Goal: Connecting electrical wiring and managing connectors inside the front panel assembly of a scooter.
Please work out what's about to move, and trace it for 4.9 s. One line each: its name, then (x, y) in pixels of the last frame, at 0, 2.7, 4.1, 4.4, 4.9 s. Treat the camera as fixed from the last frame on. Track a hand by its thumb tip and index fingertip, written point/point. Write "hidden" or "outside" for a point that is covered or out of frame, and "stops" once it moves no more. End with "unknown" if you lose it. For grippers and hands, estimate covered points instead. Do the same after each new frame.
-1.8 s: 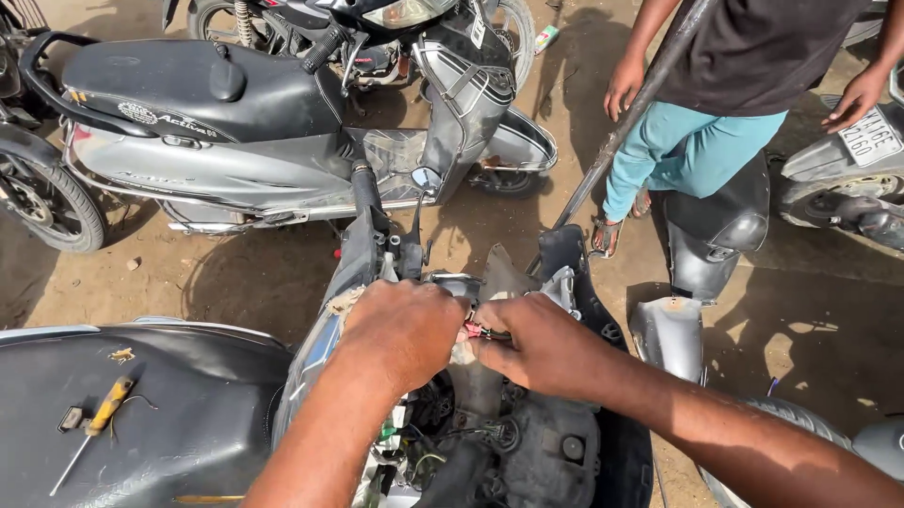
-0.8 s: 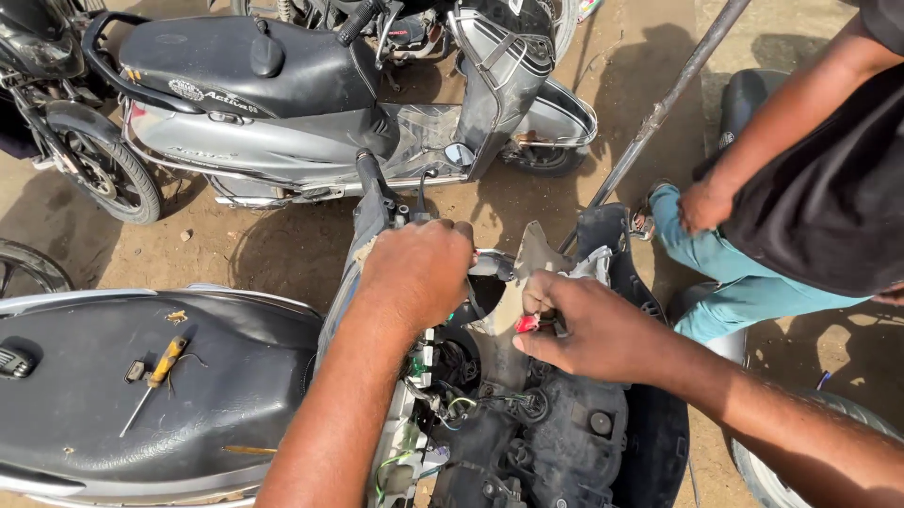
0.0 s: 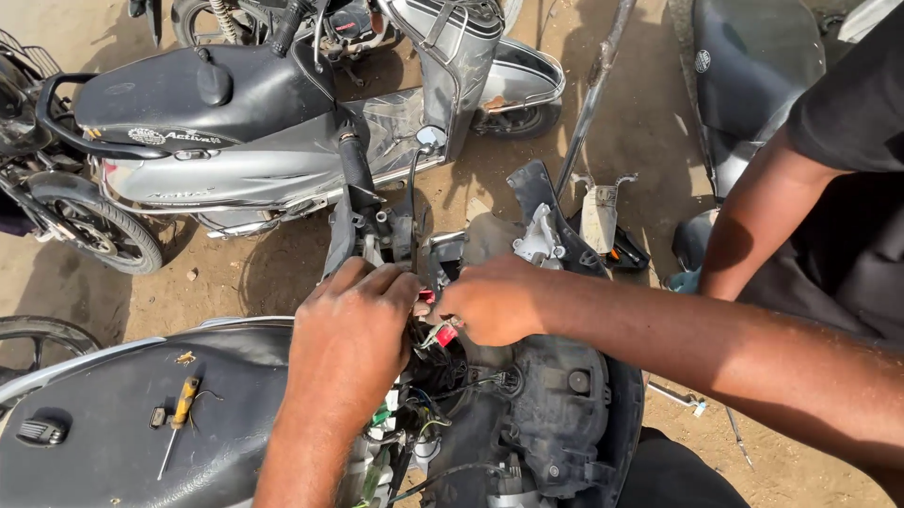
red wire connector with yellow-green wires: (425, 296) hidden (406, 344) stops
red wire connector with grey-sleeved lead: (445, 334) (445, 334) (402, 311) (455, 320) (439, 332)
handlebar cover with instrument cluster: (332, 360) hidden (304, 451) (323, 438) (311, 459)
left hand: (398, 313)/(408, 292) (377, 256)/(362, 239) (324, 324)/(310, 318) (347, 305)/(321, 311) (322, 321)/(319, 320)
right hand: (483, 319)/(439, 321) (430, 267)/(427, 263) (415, 320)/(405, 304) (507, 321)/(469, 314) unknown

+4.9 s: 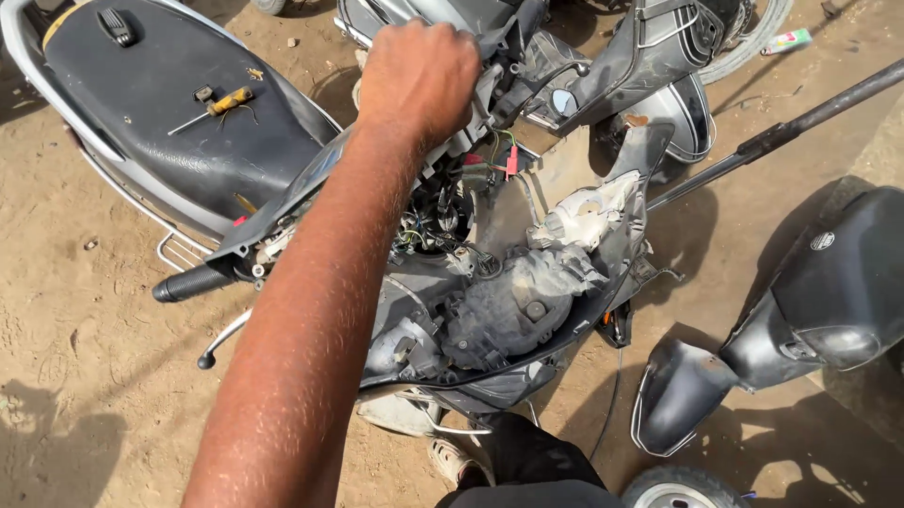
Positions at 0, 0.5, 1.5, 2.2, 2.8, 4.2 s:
red wire connector with yellow-green wires: (473, 158) (473, 158) (473, 158) (508, 115) (526, 117) (481, 98)
red wire connector with grey-sleeved lead: (511, 161) (511, 161) (517, 164) (491, 133) (472, 158) (472, 158)
handlebar cover with instrument cluster: (346, 167) (345, 164) (353, 170) (369, 150) stops
left hand: (451, 71)/(446, 70) (451, 82)/(443, 58) (461, 50)/(444, 51) (491, 183)/(482, 143) (475, 163)/(446, 131) (449, 182)/(438, 167)

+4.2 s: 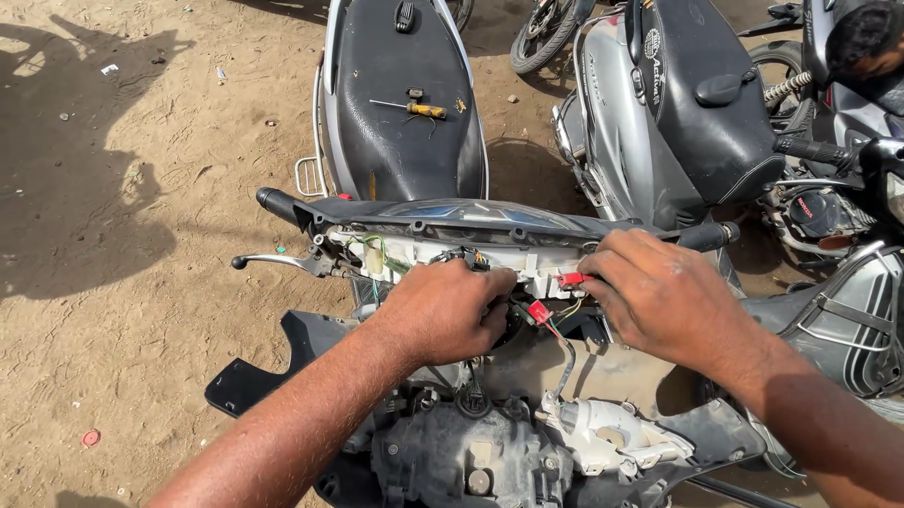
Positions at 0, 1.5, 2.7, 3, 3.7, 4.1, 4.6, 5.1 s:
red wire connector with yellow-green wires: (571, 281) (633, 310) (583, 299) (570, 297) (601, 290) (586, 264) hidden hidden
red wire connector with grey-sleeved lead: (538, 312) (538, 312) (538, 312) (538, 312) (538, 312) (555, 304) (600, 335) (575, 312)
left hand: (491, 318)/(495, 298) (492, 318)/(500, 295) (492, 317)/(500, 290) (491, 324)/(507, 289) (492, 330)/(508, 285) (502, 336)/(529, 295) (539, 382)/(575, 319) (535, 334)/(539, 302)
right hand: (594, 286)/(603, 265) (608, 305)/(615, 294) (558, 290)/(567, 281) (568, 301)/(565, 277) (590, 299)/(578, 283) (593, 282)/(567, 265) (596, 273)/(565, 258) (600, 284)/(568, 261)

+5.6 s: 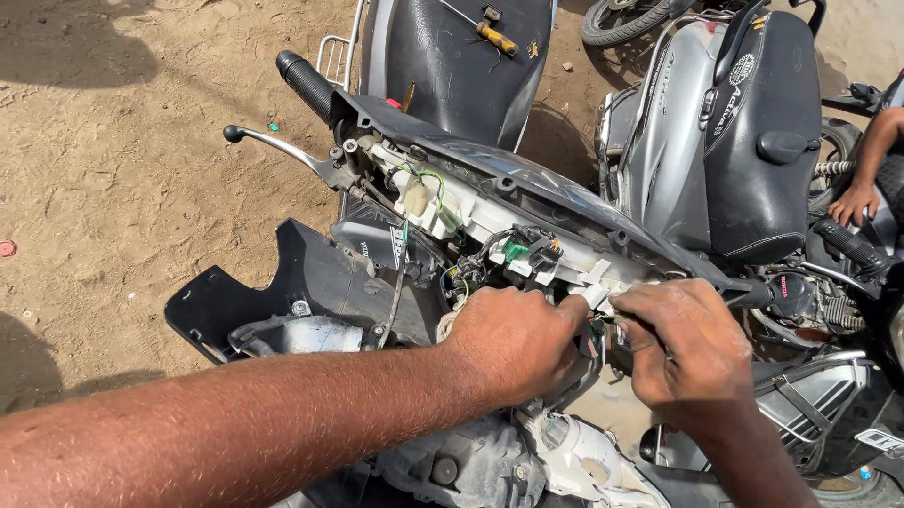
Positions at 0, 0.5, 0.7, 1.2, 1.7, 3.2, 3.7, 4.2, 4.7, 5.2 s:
left hand: (574, 356)/(560, 323) (564, 351)/(552, 320) (560, 353)/(558, 320) (559, 355)/(560, 320) (572, 357)/(565, 320) (553, 361)/(553, 310) (554, 362)/(552, 316) (557, 371)/(553, 323) (557, 374)/(554, 323) (557, 360)/(553, 317)
right hand: (641, 327)/(623, 302) (646, 314)/(627, 291) (637, 301)/(631, 288) (623, 315)/(625, 286) (621, 313)/(633, 288) (626, 304)/(635, 274) (625, 306)/(637, 279) (637, 311)/(640, 279) (642, 301)/(643, 275) (641, 315)/(639, 279)

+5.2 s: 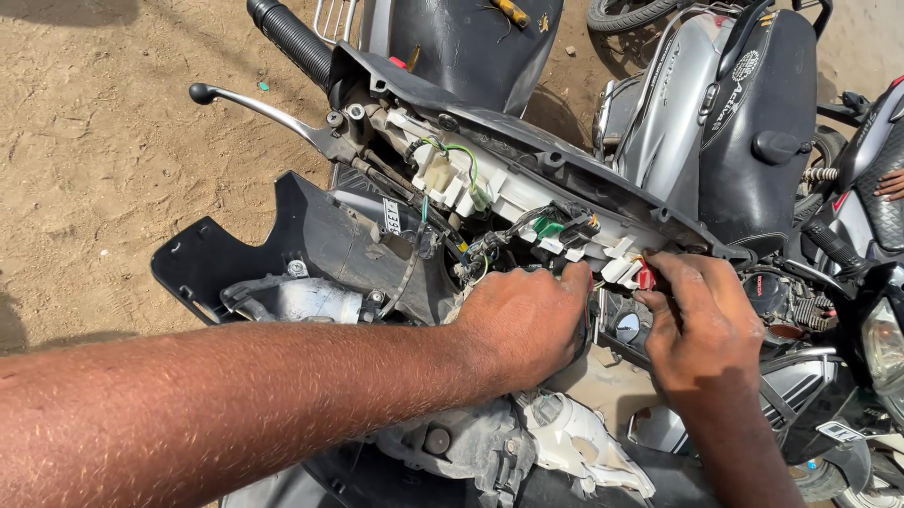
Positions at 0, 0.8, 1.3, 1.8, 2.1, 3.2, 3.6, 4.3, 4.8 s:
red wire connector with yellow-green wires: (646, 275) (649, 271) (648, 273) (652, 264) (650, 266) (657, 278) (673, 272) (658, 267) (662, 274)
red wire connector with grey-sleeved lead: (594, 282) (592, 280) (584, 273) (587, 276) (595, 279) (600, 284) (617, 303) (622, 291) (621, 294)
left hand: (562, 332)/(561, 289) (579, 338)/(561, 300) (589, 312)/(561, 313) (590, 306)/(563, 316) (596, 308)/(569, 311) (601, 315)/(566, 311) (611, 334)/(580, 322) (615, 318)/(586, 304) (618, 320)/(588, 306)
right hand: (650, 292)/(654, 254) (654, 282)/(666, 248) (646, 287)/(654, 253) (664, 271)/(675, 251) (652, 277)/(669, 250) (662, 299)/(667, 256) (663, 283)/(672, 260) (646, 279)/(674, 271) (641, 282)/(674, 251)

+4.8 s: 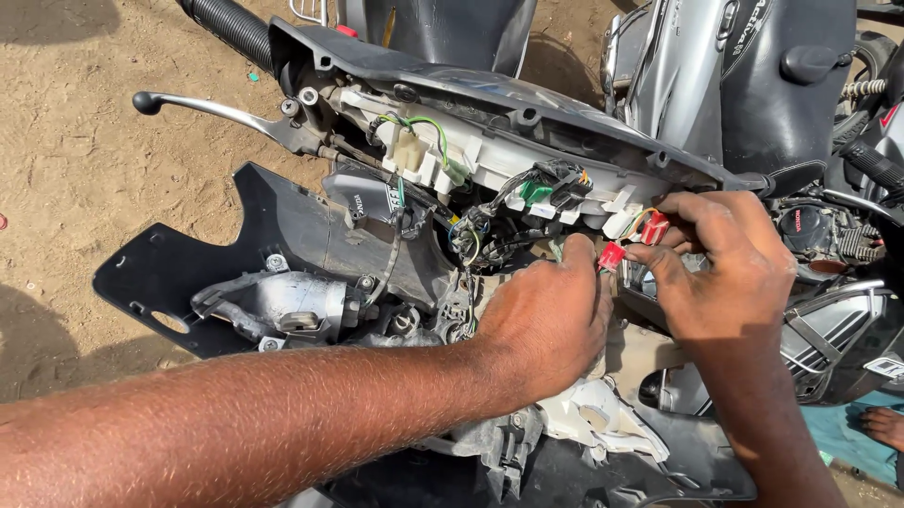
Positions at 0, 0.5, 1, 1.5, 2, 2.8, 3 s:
red wire connector with grey-sleeved lead: (610, 255) (610, 253) (612, 256) (610, 256) (608, 252) (606, 256) (670, 321)
left hand: (609, 284)/(576, 272) (607, 292)/(576, 275) (609, 286)/(580, 273) (606, 288)/(578, 270) (603, 282)/(578, 264) (604, 292)/(578, 270) (640, 330)/(643, 288)
right hand: (632, 240)/(665, 202) (665, 225)/(666, 209) (672, 219)/(668, 209) (663, 213)/(669, 201) (656, 208)/(668, 207) (656, 243)/(663, 205) (655, 246)/(685, 199)

